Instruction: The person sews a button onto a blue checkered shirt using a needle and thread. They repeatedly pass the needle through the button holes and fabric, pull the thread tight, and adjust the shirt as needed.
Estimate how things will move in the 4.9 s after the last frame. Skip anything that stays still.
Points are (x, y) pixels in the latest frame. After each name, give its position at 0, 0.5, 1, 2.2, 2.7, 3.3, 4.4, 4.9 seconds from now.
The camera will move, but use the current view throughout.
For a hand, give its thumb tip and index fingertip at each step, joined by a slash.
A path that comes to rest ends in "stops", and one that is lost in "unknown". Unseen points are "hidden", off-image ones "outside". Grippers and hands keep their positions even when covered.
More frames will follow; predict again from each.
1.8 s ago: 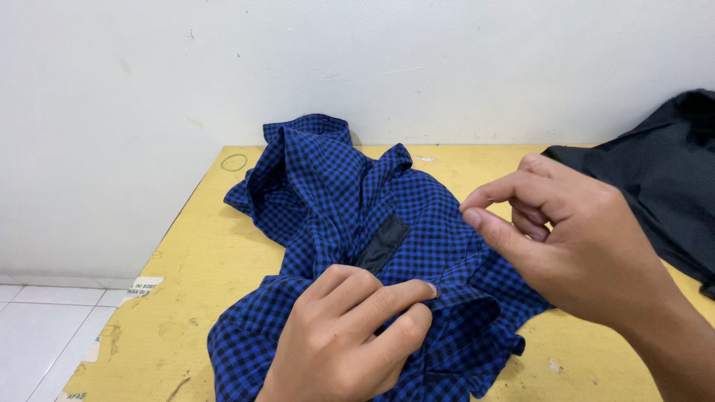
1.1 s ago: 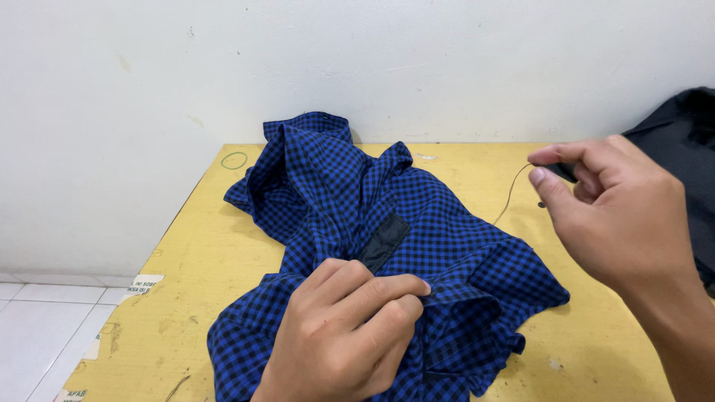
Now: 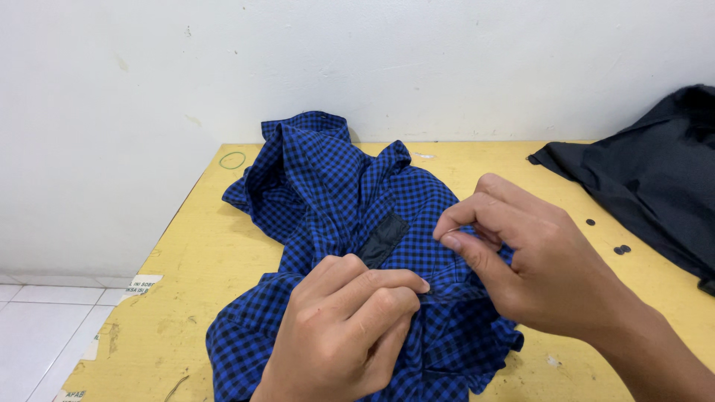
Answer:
sewing needle with dark thread: (440, 238) (482, 192) hidden (436, 285) (450, 274) (461, 284) (457, 293) (454, 303)
left hand: (409, 304)/(406, 305) (407, 302)/(403, 312) (406, 284)/(383, 266) (416, 298)/(390, 275) (424, 299)/(424, 281) (413, 315)/(432, 296) (422, 344)/(422, 346) (427, 349)/(427, 348)
right hand: (454, 245)/(451, 236) (491, 191)/(492, 187) (475, 230)/(469, 196) (444, 282)/(453, 288) (458, 269)/(466, 270) (474, 280)/(484, 279) (498, 283)/(475, 271) (498, 302)/(464, 287)

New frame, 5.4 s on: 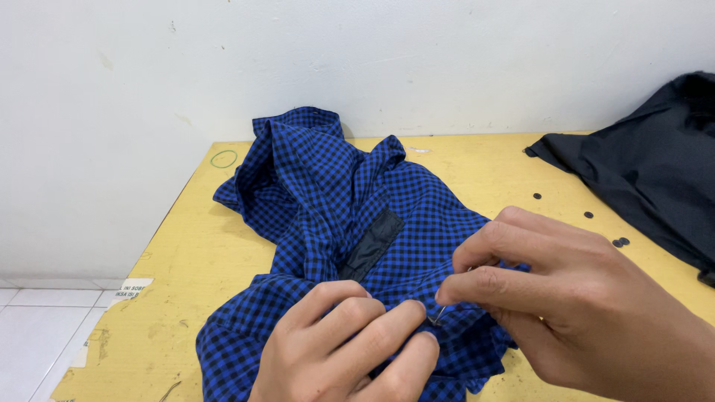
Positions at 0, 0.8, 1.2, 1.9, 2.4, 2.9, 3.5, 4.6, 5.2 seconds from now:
blue checkered shirt: (360, 256) (365, 253) (366, 254) (367, 257) (366, 256) (358, 262) (356, 261) (357, 264) (359, 275)
sewing needle with dark thread: (440, 313) (441, 315) (438, 312) (439, 317) (442, 306) (432, 301) (424, 321) (437, 400) outside
small dark button: (432, 320) hidden hidden hidden (431, 310) (427, 297) (422, 291) (407, 283) hidden
left hand: (416, 346)/(422, 334) (415, 336)/(431, 324) (417, 339)/(430, 330) (408, 345)/(418, 315) (404, 333)/(413, 301) (409, 325)/(412, 300) (401, 313)/(402, 291) (393, 301)/(392, 274) (380, 285)/(379, 264)
right hand: (483, 304)/(450, 295) (486, 310)/(459, 300) (492, 319)/(453, 306) (457, 316)/(429, 304) (468, 315)/(439, 265) (453, 314)/(446, 289) (434, 334)/(441, 327) (418, 336)/(419, 331) (446, 378)/(478, 376)

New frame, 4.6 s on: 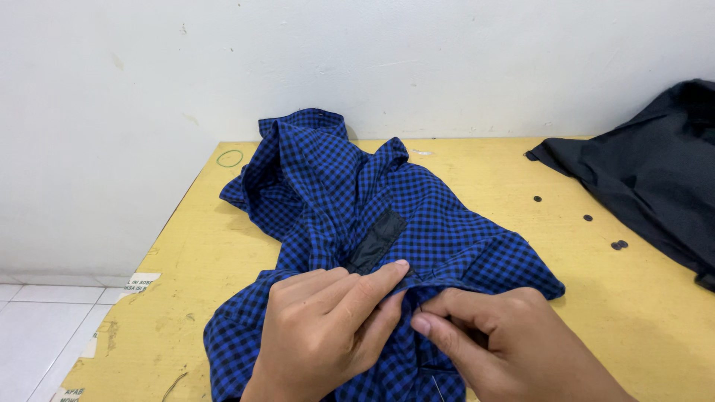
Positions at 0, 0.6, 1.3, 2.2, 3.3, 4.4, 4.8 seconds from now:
blue checkered shirt: (364, 257) (365, 267) (368, 283) (373, 280) stops
sewing needle with dark thread: (438, 387) outside outside outside outside outside outside
small dark button: (411, 275) hidden hidden hidden (421, 291) (479, 298) (433, 298)
left hand: (397, 293)/(398, 266) (385, 277)/(385, 257) (390, 287)/(393, 262) (393, 285)/(396, 267) (404, 302)/(411, 280) (375, 261)/(378, 232) (466, 348)/(430, 266)
right hand: (420, 328)/(422, 324) (447, 369)/(478, 369) outside (485, 400)/(495, 398) (448, 352)/(455, 352) (484, 272)/(473, 295) (480, 328)/(449, 303)

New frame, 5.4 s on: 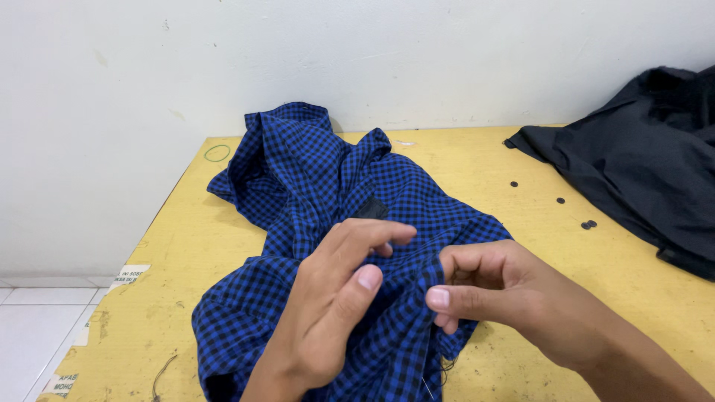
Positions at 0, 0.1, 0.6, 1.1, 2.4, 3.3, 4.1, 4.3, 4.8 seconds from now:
blue checkered shirt: (347, 252) (344, 252) (351, 253) (330, 265) (326, 268) (327, 266) stops
sewing needle with dark thread: (428, 389) (428, 389) hidden hidden hidden (504, 279) (502, 245) (484, 277) (463, 310)
small dark button: hidden hidden hidden hidden (453, 295) (432, 274) (384, 278) (384, 277) (378, 280)
left hand: (371, 281)/(401, 236) (365, 263)/(390, 229) (348, 257)/(297, 230) (435, 250)/(419, 205) (452, 327)/(437, 295) (427, 287)/(431, 273) (378, 281)/(384, 272) (377, 280)/(383, 271) (371, 282)/(377, 273)
right hand: (433, 295)/(444, 307) (433, 308)/(447, 324) (454, 259)/(464, 277) (461, 302)/(502, 295) (478, 303)/(477, 294) (457, 233)/(464, 236) (506, 219)/(494, 190) (499, 278)/(484, 269) (461, 318)/(452, 311)

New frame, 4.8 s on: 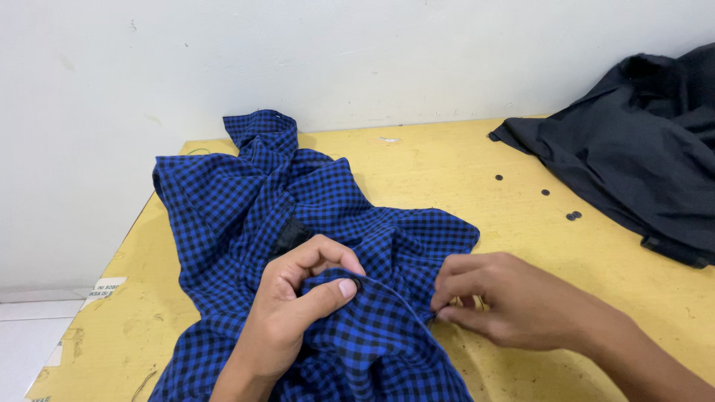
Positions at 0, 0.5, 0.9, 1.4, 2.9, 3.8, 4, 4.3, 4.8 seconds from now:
sewing needle with dark thread: (438, 313) (486, 279) (496, 257) (503, 257) (502, 289) (525, 266) hidden hidden hidden
small dark button: (356, 285) (351, 282) (345, 277) (341, 270) (348, 277) (379, 299) (382, 298) (381, 286) (383, 288)
left hand: (349, 287)/(355, 277) (342, 284)/(351, 274) (337, 278)/(346, 271) (332, 274)/(342, 263) (341, 278)/(348, 272) (372, 307)/(374, 287) (378, 310)/(380, 290) (379, 297)/(383, 277) (381, 295)/(381, 282)
right hand: (442, 319)/(433, 312) (486, 254)/(482, 250) (510, 233)/(493, 190) (518, 224)/(523, 202) (525, 247)/(524, 243) (402, 295)/(388, 301) (417, 273)/(407, 276) (414, 257)/(410, 253) (442, 236)/(436, 228)

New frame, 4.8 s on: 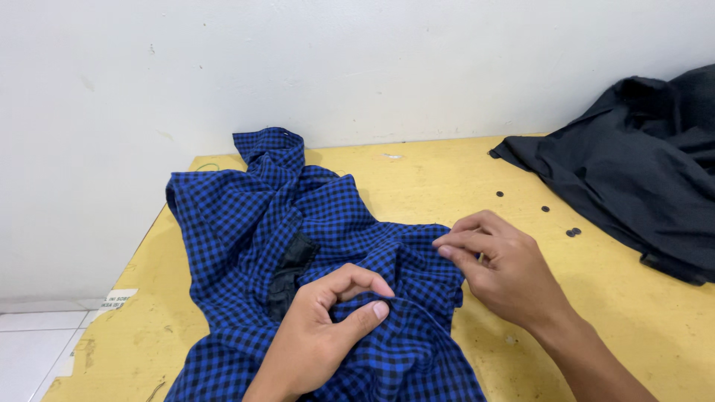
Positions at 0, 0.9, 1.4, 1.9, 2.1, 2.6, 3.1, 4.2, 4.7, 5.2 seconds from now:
sewing needle with dark thread: hidden (496, 319) (462, 290) (429, 263) (459, 312) (507, 307) (466, 228) (435, 246) (483, 226) (550, 189)
left hand: (386, 310)/(386, 298) (368, 315)/(366, 311) (379, 311)/(380, 301) (388, 327)/(390, 314) (379, 334)/(380, 325) (399, 291)/(394, 280) (388, 296)/(381, 310) (397, 294)/(394, 294) (395, 297)/(389, 306) (391, 281)/(396, 295)
right hand: (446, 252)/(440, 244) (512, 200)/(494, 196) (425, 276)/(415, 303) (437, 249)/(420, 256) (467, 225)/(450, 228) (405, 268)/(385, 276) (493, 210)/(484, 210) (446, 242)/(425, 240) (507, 213)/(493, 207) (538, 204)/(524, 198)

